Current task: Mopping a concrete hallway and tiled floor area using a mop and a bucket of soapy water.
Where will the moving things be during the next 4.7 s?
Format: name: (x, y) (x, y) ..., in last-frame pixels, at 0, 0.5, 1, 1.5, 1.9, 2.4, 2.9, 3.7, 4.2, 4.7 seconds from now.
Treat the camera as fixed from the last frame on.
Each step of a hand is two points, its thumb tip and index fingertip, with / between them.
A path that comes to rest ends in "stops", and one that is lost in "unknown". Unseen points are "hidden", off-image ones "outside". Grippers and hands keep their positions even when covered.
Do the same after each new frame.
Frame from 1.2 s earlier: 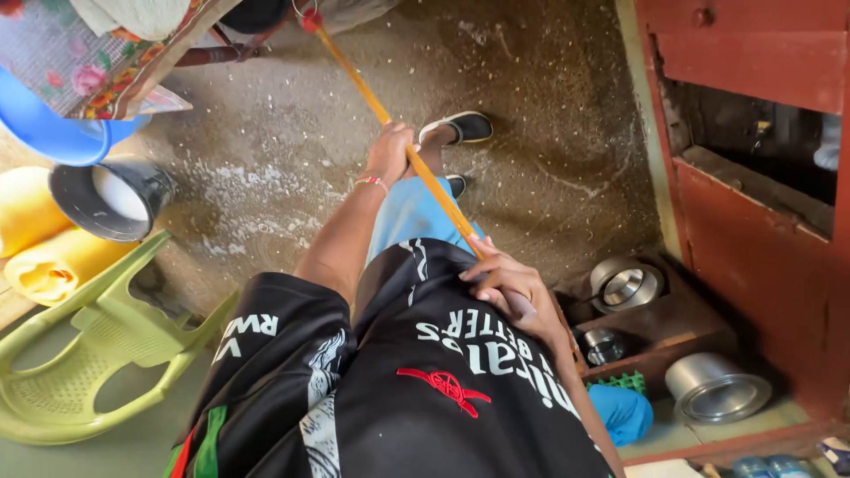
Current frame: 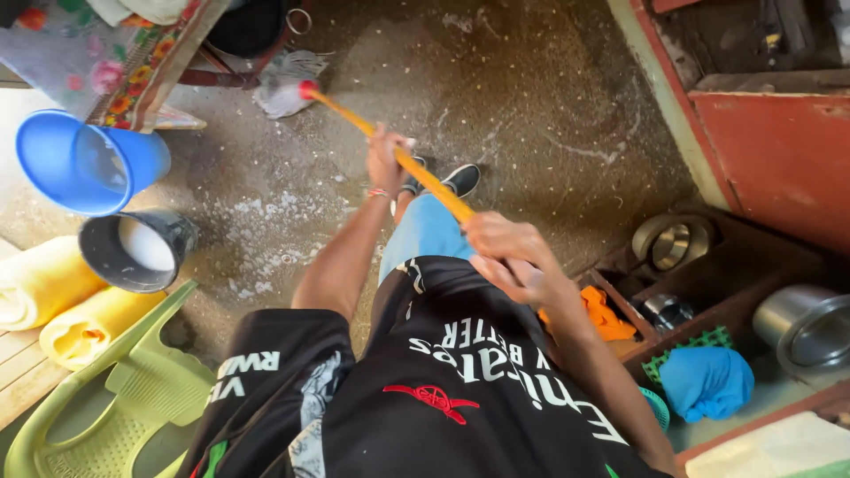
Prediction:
string mop with orange-yellow handle: (409, 165) (496, 180) (415, 226) (375, 226) (442, 204) (517, 240) (487, 248) (720, 278) (760, 347) (680, 304)
left hand: (402, 132)/(400, 136) (519, 155)/(499, 151) (428, 210)/(425, 209) (381, 205)/(377, 196) (452, 169)/(449, 151) (529, 222)/(513, 204) (466, 222)/(451, 218) (658, 231)/(658, 226) (694, 325)/(690, 307) (628, 265)/(635, 260)
right hand: (476, 261)/(489, 261) (493, 323)/(508, 331) (493, 349)/(489, 351) (486, 284)/(487, 310) (491, 397)/(491, 364) (529, 402)/(539, 383) (612, 376)/(581, 372) outside outside (762, 459)/(734, 449)

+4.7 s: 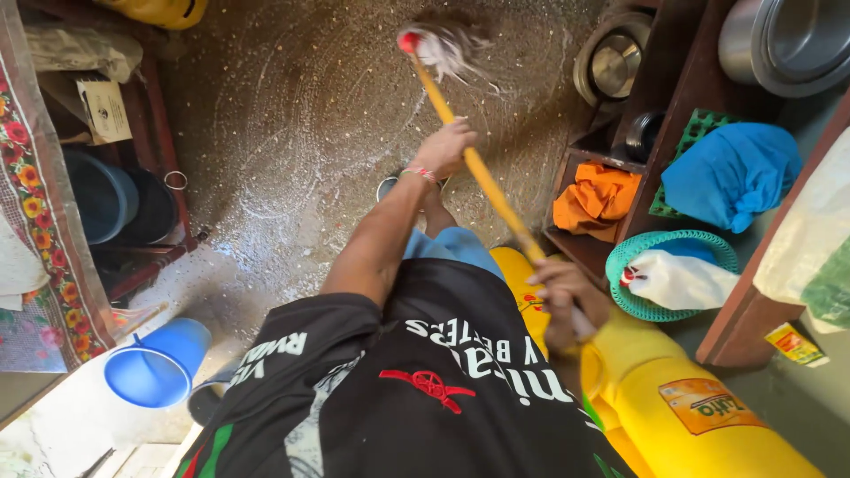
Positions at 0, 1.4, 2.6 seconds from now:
string mop with orange-yellow handle: (478, 170) (466, 305) (487, 384)
left hand: (468, 155)/(470, 146) (471, 279)/(471, 273) (503, 330)/(502, 314)
right hand: (558, 288)/(545, 293) (454, 458)/(453, 458) outside

